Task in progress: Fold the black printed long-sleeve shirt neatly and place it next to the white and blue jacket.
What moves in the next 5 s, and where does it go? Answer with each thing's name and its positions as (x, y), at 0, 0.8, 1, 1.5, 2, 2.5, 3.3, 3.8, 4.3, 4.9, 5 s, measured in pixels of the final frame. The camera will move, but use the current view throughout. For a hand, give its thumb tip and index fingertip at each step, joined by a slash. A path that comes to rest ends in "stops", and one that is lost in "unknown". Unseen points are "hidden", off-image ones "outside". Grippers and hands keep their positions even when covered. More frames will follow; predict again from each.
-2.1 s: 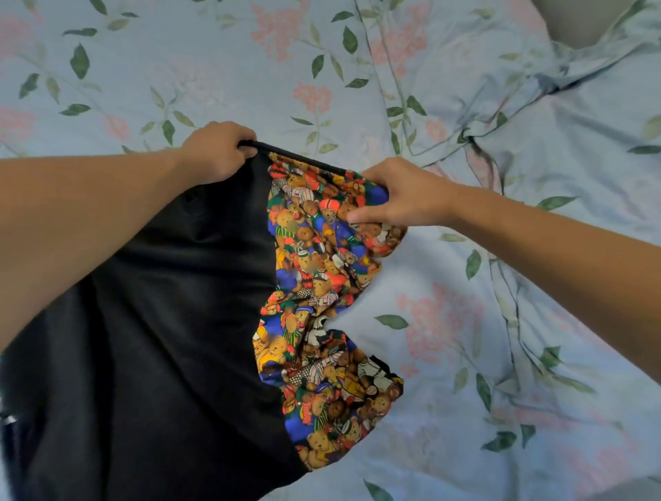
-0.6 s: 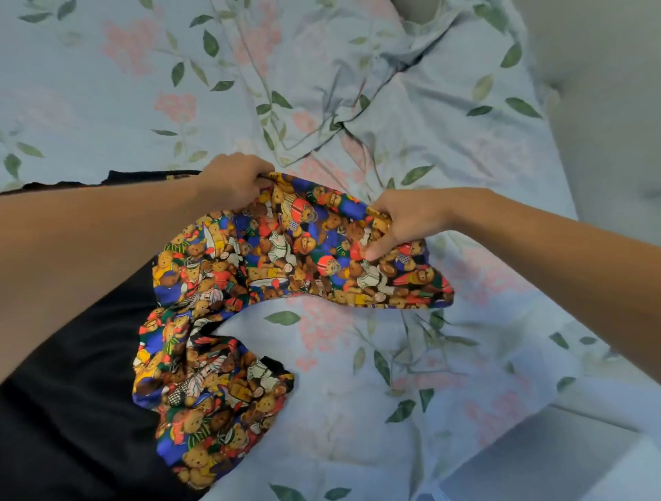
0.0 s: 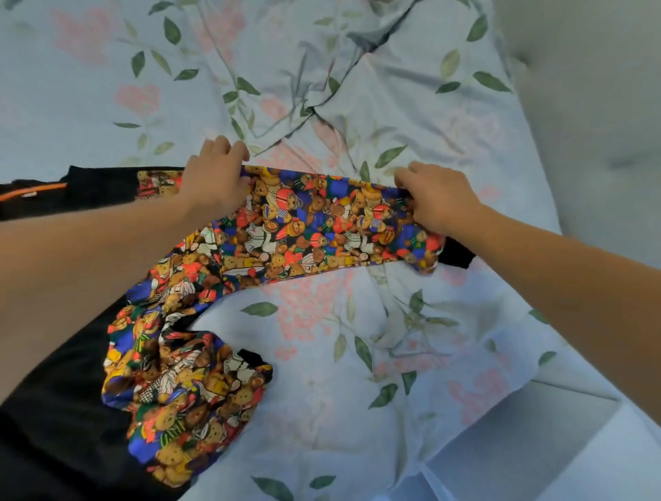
black long-sleeve shirt with teddy bear print: (98, 336) (59, 375) (17, 412) outside outside outside outside outside (66, 332) (27, 346) (20, 351)
left hand: (244, 178)/(241, 160) (39, 316)/(21, 264) outside outside outside outside outside (136, 308)/(130, 267) (270, 281)/(247, 238) (252, 269)/(232, 230) (192, 270)/(196, 248)
right hand: (417, 204)/(407, 188) (76, 302)/(70, 261) outside outside outside outside outside (237, 270)/(240, 233) (367, 218)/(387, 193) (267, 203)/(251, 193) (250, 203)/(230, 203)

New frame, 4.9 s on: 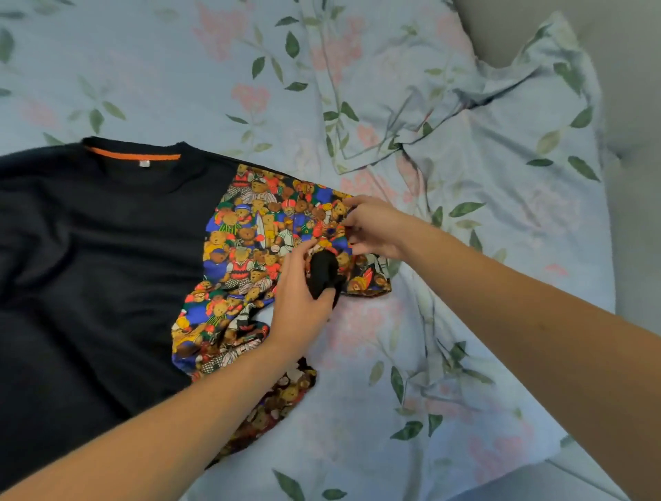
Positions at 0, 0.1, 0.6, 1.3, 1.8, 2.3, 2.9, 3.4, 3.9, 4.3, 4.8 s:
black long-sleeve shirt with teddy bear print: (134, 300) (126, 301) (99, 324) outside outside (51, 303) (33, 298) (11, 324) outside outside outside
left hand: (328, 282)/(321, 243) (275, 269)/(284, 250) (10, 248)/(3, 246) outside outside outside outside/(8, 322) (18, 456)/(11, 433) outside outside outside
right hand: (352, 226)/(339, 213) (337, 222)/(316, 216) (73, 224)/(80, 228) outside outside outside (31, 337)/(48, 312) (111, 413)/(127, 390) outside outside outside

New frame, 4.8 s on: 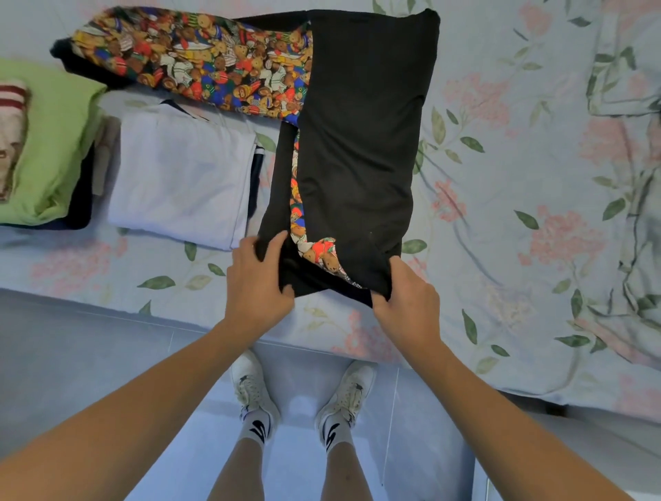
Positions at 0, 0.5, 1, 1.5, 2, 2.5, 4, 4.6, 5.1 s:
black long-sleeve shirt with teddy bear print: (346, 150) (345, 153) (344, 165) (348, 172) (347, 167) (320, 116) (335, 125) (343, 152) (348, 181)
left hand: (290, 286)/(282, 235) (299, 263)/(310, 267) (296, 294)/(266, 276) (278, 290)/(269, 307) (211, 113)/(193, 84) (123, 38)/(100, 19) (204, 38)/(199, 42) (346, 43)/(351, 33) (348, 109)/(354, 76)
right hand: (381, 290)/(391, 284) (397, 300)/(405, 301) (353, 294)/(380, 286) (365, 295)/(375, 327) (304, 159)/(318, 120) (180, 65)/(184, 30) (212, 33)/(227, 38) (365, 32)/(388, 32) (380, 101)/(391, 73)

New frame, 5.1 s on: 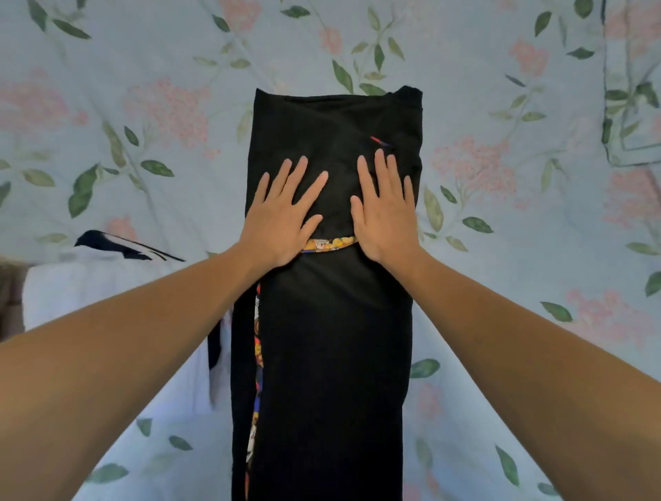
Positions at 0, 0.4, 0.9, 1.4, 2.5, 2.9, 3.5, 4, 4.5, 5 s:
black long-sleeve shirt with teddy bear print: (330, 294) (329, 286) (328, 311) (323, 293) (325, 306) (334, 256) (339, 231) (335, 230) (118, 346) (139, 327)
left hand: (318, 215)/(320, 173) (262, 417)/(287, 385) (217, 487)/(277, 457) (259, 394)/(254, 381) (260, 469)/(296, 424) (262, 218)/(267, 205) (319, 214)/(243, 170) (261, 204)/(233, 196) (25, 352)/outside (113, 356)/(88, 313)
right hand: (357, 200)/(366, 163) (397, 415)/(370, 380) outside/(349, 461) (386, 404)/(402, 405) (416, 459)/(372, 421) (447, 231)/(440, 207) (374, 208)/(413, 168) (370, 206)/(407, 184) (143, 358)/(204, 295) (146, 334)/(155, 289)

